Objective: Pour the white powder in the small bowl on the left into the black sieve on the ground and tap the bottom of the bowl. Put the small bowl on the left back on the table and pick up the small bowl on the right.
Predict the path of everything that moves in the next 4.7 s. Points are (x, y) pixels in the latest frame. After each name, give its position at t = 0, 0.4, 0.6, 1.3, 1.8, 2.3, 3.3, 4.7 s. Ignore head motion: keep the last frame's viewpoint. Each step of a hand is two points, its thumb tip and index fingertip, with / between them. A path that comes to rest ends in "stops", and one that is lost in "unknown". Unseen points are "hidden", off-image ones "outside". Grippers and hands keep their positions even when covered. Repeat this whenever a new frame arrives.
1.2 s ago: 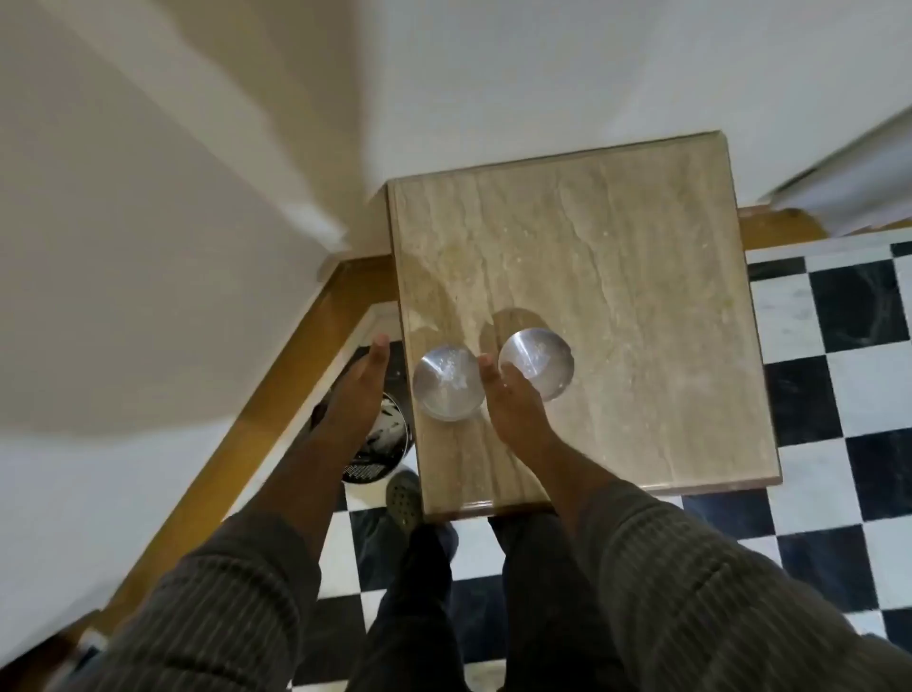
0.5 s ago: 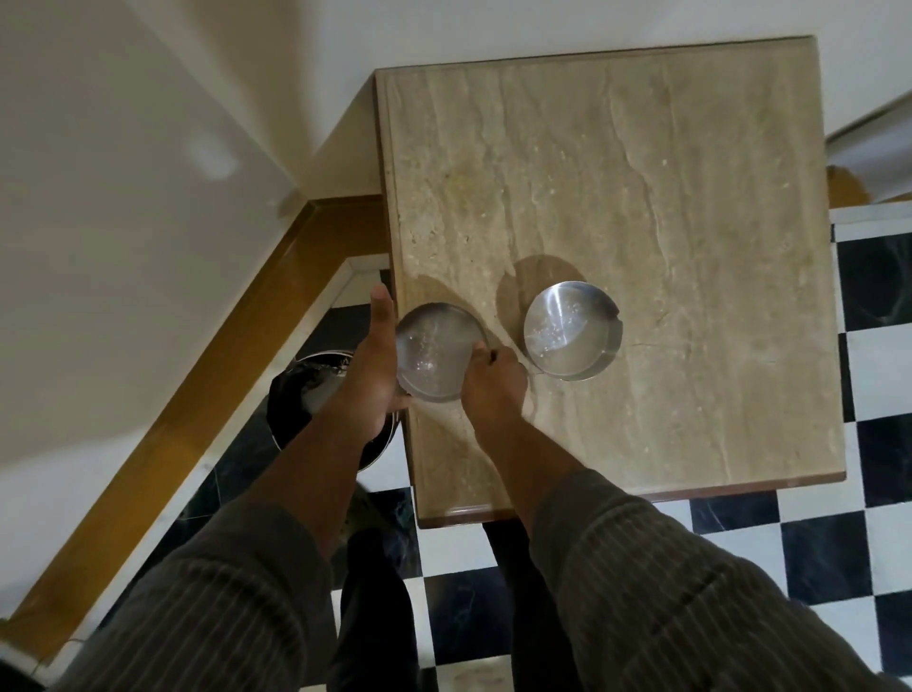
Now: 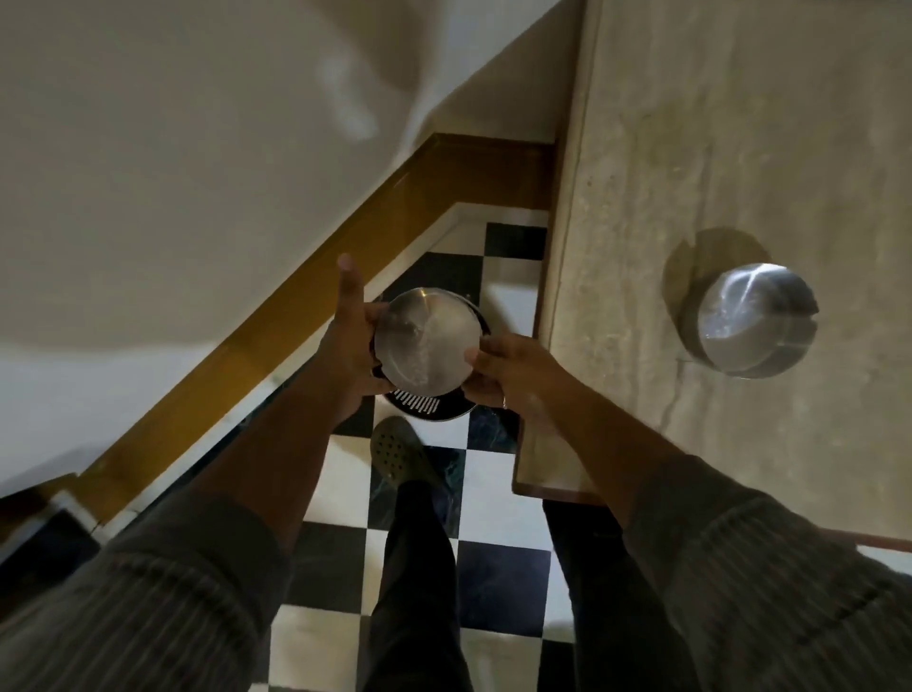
small steel bowl: (429, 341) (401, 356) (409, 356) (422, 352) (424, 349) (424, 350) (583, 315) (619, 298)
small steel bowl: (757, 320) (757, 320) (757, 320) (757, 320) (757, 320) (757, 320) (757, 320) (724, 325)
left hand: (354, 266)/(420, 311) (414, 365)/(412, 329) (431, 379)/(431, 314) (434, 391)/(405, 306) (435, 393)/(414, 309) (377, 330)/(393, 332) (549, 284)/(564, 292) (822, 262)/(774, 283)
right hand: (467, 356)/(465, 350) (435, 378)/(423, 337) (443, 393)/(428, 340) (428, 444)/(428, 338) (456, 410)/(429, 354) (454, 352)/(453, 341) (623, 337)/(615, 335) (782, 359)/(784, 343)

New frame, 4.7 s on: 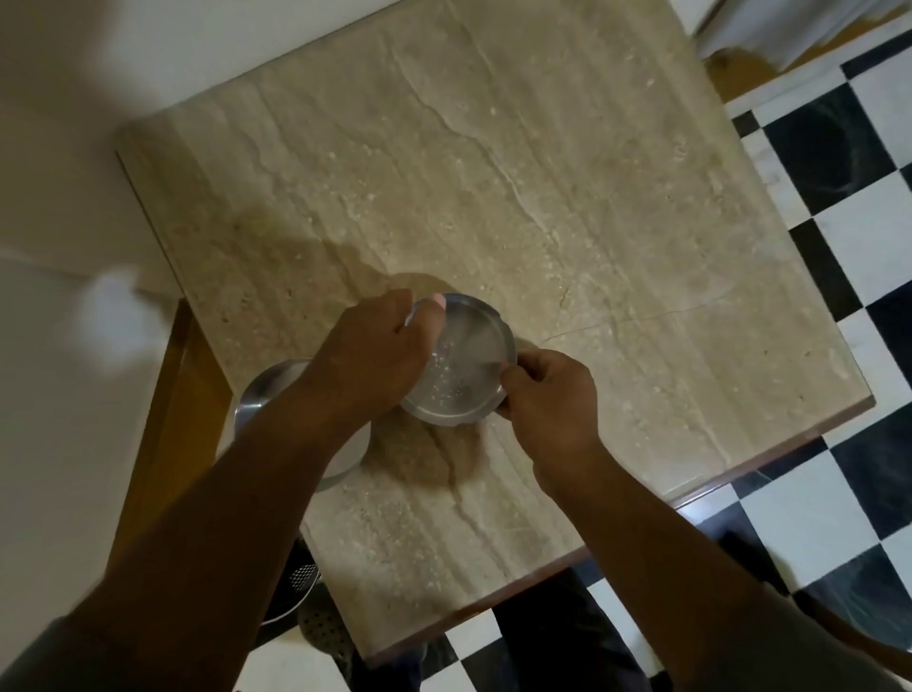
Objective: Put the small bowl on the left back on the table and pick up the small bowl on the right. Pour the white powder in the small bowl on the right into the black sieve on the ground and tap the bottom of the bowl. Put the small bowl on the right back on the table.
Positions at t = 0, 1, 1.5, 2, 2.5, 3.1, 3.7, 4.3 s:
small steel bowl: (456, 360) (196, 542) (197, 570) (248, 520) (276, 533) (248, 528) (232, 510) (396, 380)
left hand: (431, 288)/(435, 315) outside/(35, 593) (6, 624)/(86, 608) (177, 653)/(139, 522) (233, 628)/(169, 535) (183, 622)/(142, 542) outside/(57, 586) (203, 416)/(254, 392)
right hand: (507, 372)/(490, 360) (135, 585)/(147, 561) (118, 642)/(100, 601) (192, 652)/(130, 560) (253, 676)/(180, 566) (238, 593)/(200, 566) (198, 538)/(203, 558) (406, 364)/(373, 380)

